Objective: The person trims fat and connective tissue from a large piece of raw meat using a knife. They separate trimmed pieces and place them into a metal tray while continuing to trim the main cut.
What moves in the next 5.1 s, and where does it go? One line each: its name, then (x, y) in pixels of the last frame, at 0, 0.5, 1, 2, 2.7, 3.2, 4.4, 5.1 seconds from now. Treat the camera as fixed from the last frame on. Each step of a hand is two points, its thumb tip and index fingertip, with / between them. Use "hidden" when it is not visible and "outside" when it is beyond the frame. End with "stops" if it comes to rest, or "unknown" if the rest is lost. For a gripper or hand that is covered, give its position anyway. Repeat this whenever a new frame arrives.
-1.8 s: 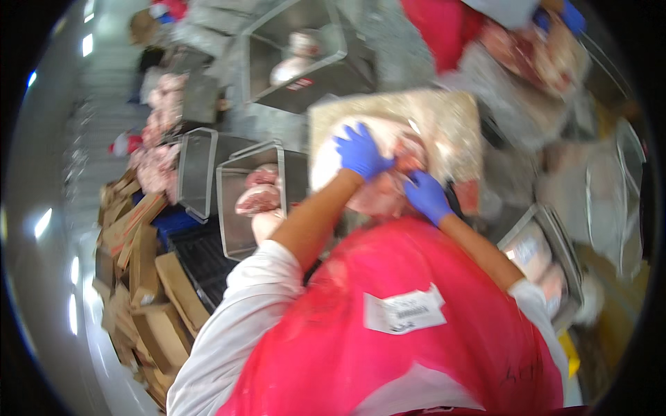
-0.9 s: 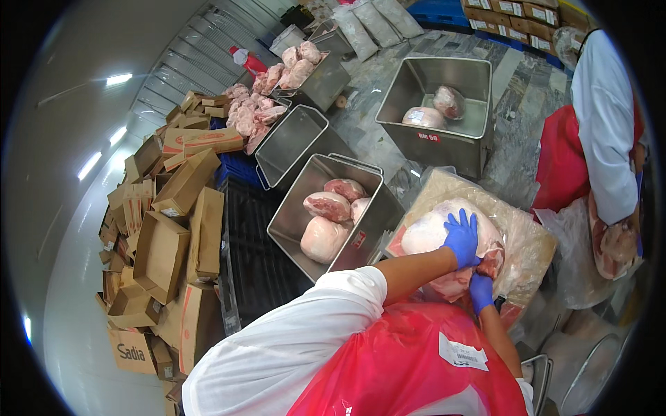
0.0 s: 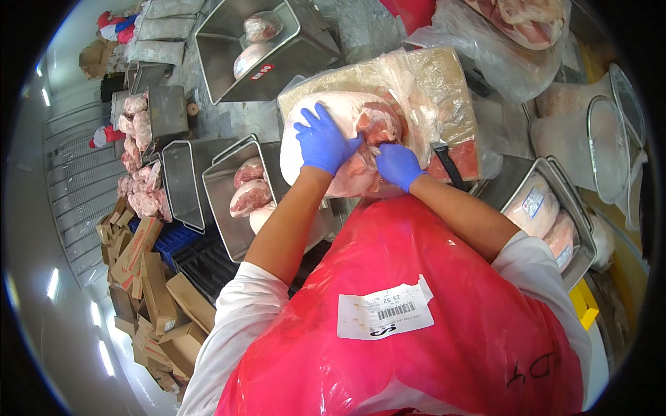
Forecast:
large raw pork leg: (343, 141) (342, 143) (347, 145) (350, 141) (370, 144) (350, 127) (350, 131) (341, 136)
left hand: (359, 137)/(314, 105) (360, 137)/(312, 105) (360, 136)/(315, 106) (414, 155)/(398, 158) (368, 98)/(363, 122) (298, 86)/(292, 114) (336, 139)/(334, 137) (315, 143)/(318, 142)
right hand: (379, 155)/(382, 156) (383, 157)/(384, 157) (390, 164)/(390, 161) (437, 153)/(442, 141) (388, 164)/(396, 150) (380, 133)/(398, 124) (373, 118)/(370, 108) (390, 104)/(383, 100)

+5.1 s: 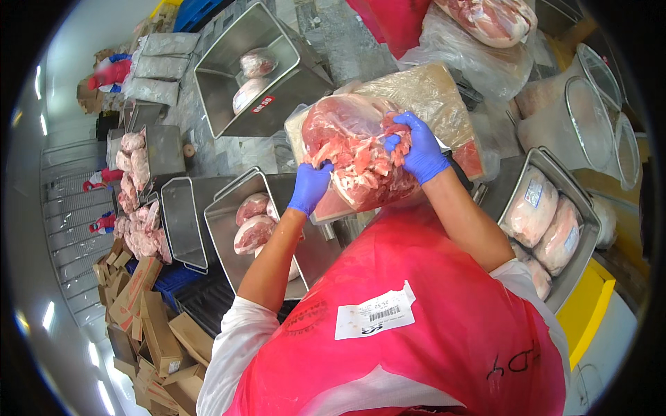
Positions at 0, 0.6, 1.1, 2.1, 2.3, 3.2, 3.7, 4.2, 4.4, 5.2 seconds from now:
large raw pork leg: (357, 149) (360, 145) (383, 137) (337, 157) (344, 151) (350, 147) stops
black-handled knife: (451, 160) (451, 160) (451, 160) (451, 160) (451, 160) (451, 160) (451, 160) (459, 154) (460, 153) (413, 201)
red meat scrap: (395, 133) (558, 230) (563, 249) hidden hidden hidden hidden hidden hidden hidden
left hand: (331, 159)/(332, 158) (323, 174)/(326, 165) (344, 168)/(347, 159) (334, 181)/(339, 181) (363, 172)/(359, 163) (361, 178)/(355, 171) (342, 177)/(346, 170) (340, 184)/(331, 176) (341, 174)/(315, 161) (337, 165)/(345, 179)
right hand: (401, 113)/(393, 112) (576, 224)/(565, 216) (570, 234)/(565, 226) (358, 151)/(353, 120) (391, 159)/(376, 126) (395, 156)/(381, 123) (419, 137)/(415, 111) (460, 171)/(473, 162) (461, 166)/(473, 156) (463, 232)/(452, 203)

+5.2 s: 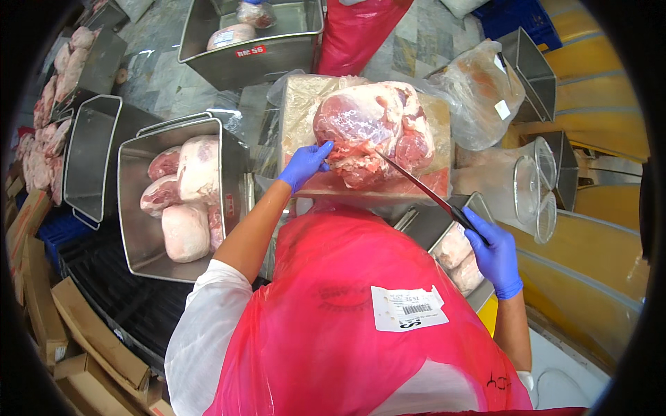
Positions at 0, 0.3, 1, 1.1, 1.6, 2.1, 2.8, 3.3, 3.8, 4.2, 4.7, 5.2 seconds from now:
large raw pork leg: (374, 132) (370, 133) (359, 131) (358, 131) (357, 131) (355, 129) (352, 127) (348, 129) (363, 125) (375, 130) (377, 131) (362, 134)
black-handled knife: (437, 200) (371, 175) (289, 142) (291, 140) (290, 124) (297, 118) (286, 127) (307, 126) (316, 117) (350, 137) (315, 147) (273, 165)
small pink meat trimmings: hidden hidden hidden hidden hidden hidden hidden (335, 161) (337, 117) (339, 117) (342, 118) (331, 130)
left hand: (332, 144)/(327, 161) (344, 151)/(341, 154) (348, 150)/(347, 151) (348, 151)/(347, 151) (349, 156)/(345, 154) (347, 156)/(344, 153) (347, 160)/(343, 157) (333, 167)/(332, 162) (347, 124)/(344, 121) (350, 125)/(343, 122) (351, 126)/(343, 119) (344, 136)/(339, 135)
right hand: (469, 233)/(469, 209) (456, 206)/(444, 180) (432, 154)/(415, 135) (431, 154)/(413, 134) (423, 135)/(406, 120) (422, 120)/(407, 108) (411, 149)/(388, 131) (422, 127)/(413, 121) (422, 135)/(411, 128) (421, 165)/(406, 150) (402, 160)/(395, 151) (357, 140)/(372, 132)

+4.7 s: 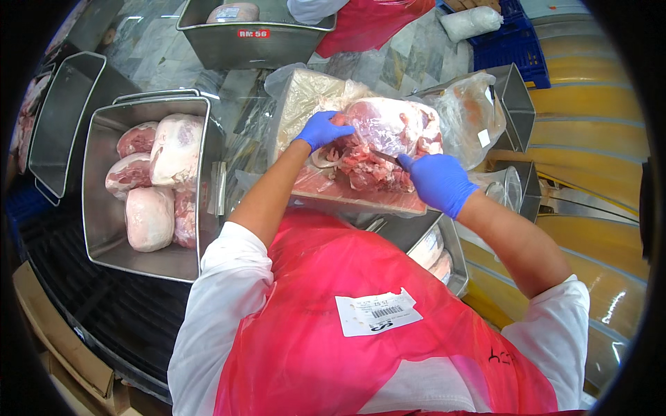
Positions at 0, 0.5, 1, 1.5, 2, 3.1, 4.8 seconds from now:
large raw pork leg: (387, 141) (375, 142) (364, 147) (378, 146) (367, 146) (376, 136) (369, 140)
black-handled knife: (391, 159) (381, 150) (369, 139) (416, 164) (398, 149) (408, 183) (394, 149)
small pink meat trimmings: (339, 120) (327, 130) hidden hidden hidden hidden (335, 157)
left hand: (349, 130)/(338, 120) (341, 139)/(334, 137) (355, 155)/(341, 144) (343, 151)/(333, 138) (345, 141)/(341, 135) (355, 154)/(331, 149) (351, 155)/(332, 159)
right hand: (409, 173)/(401, 163) (372, 148)/(383, 142) (389, 141)/(387, 130) (451, 179)/(440, 163) (425, 134)/(417, 133) (446, 214)/(429, 188) (431, 150)/(414, 140)

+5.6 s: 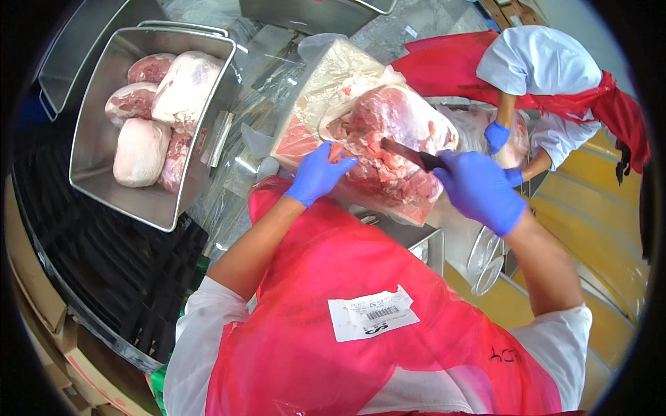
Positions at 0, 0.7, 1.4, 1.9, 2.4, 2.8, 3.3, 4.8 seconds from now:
large raw pork leg: (398, 142) (398, 142) (398, 142) (402, 143) (399, 144) (405, 141) (387, 124) (393, 135)
black-handled knife: (416, 157) (440, 175) (435, 168) (433, 173) (421, 168) (420, 152) (427, 160) (504, 134)
small pink meat trimmings: (336, 152) (338, 172) (306, 145) (397, 95) (394, 100) (331, 127) (437, 126) hidden
left hand: (349, 155)/(334, 153) (346, 161)/(345, 176) (317, 143)/(319, 147) (403, 108)/(410, 91) (397, 103)/(403, 95) (342, 132)/(343, 126) (447, 170)/(449, 151) (409, 181)/(426, 169)
right hand: (440, 176)/(439, 164) (481, 208)/(468, 186) (464, 200)/(455, 181) (468, 202)/(455, 181) (449, 193)/(443, 178) (442, 175)/(438, 168) (449, 200)/(449, 176) (483, 121)/(478, 129)

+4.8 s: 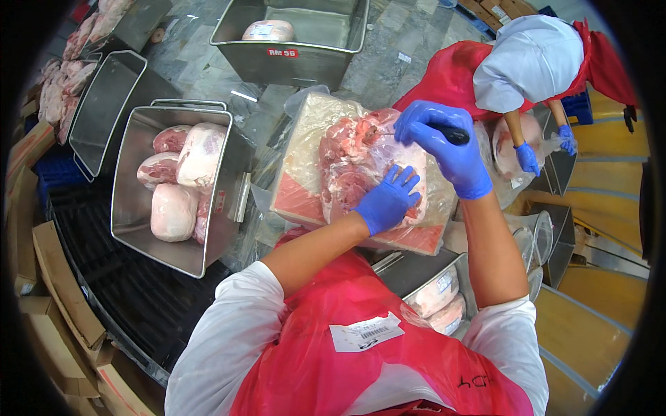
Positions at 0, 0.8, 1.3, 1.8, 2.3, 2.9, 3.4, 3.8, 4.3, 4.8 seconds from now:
large raw pork leg: (373, 168) (378, 171) (378, 172) (390, 171) (387, 172) (392, 170) (400, 174) (389, 175) stops
black-handled knife: (442, 131) (452, 107) (404, 148) (382, 191) (404, 140) (375, 193) (469, 193) (451, 232) (427, 235) (426, 238)
small pink meat trimmings: hidden (403, 204) hidden hidden hidden (421, 207) hidden hidden hidden hidden
left hand: (402, 210)/(417, 194) (402, 203)/(416, 180) (406, 210)/(417, 190) (418, 202)/(427, 178) (421, 211)/(426, 189) (418, 198)/(421, 176) (360, 166)/(358, 145) (374, 142)/(364, 129) (366, 158)/(362, 153) (360, 164)/(350, 164)
right hand: (410, 126)/(411, 137) (416, 91)/(419, 114) (407, 168)/(411, 173) (350, 248)/(367, 244) (420, 149)/(421, 163) (343, 249)/(360, 247) (525, 227)/(503, 226) (484, 272)/(483, 266) (429, 281)/(437, 269) (446, 275)/(450, 264)

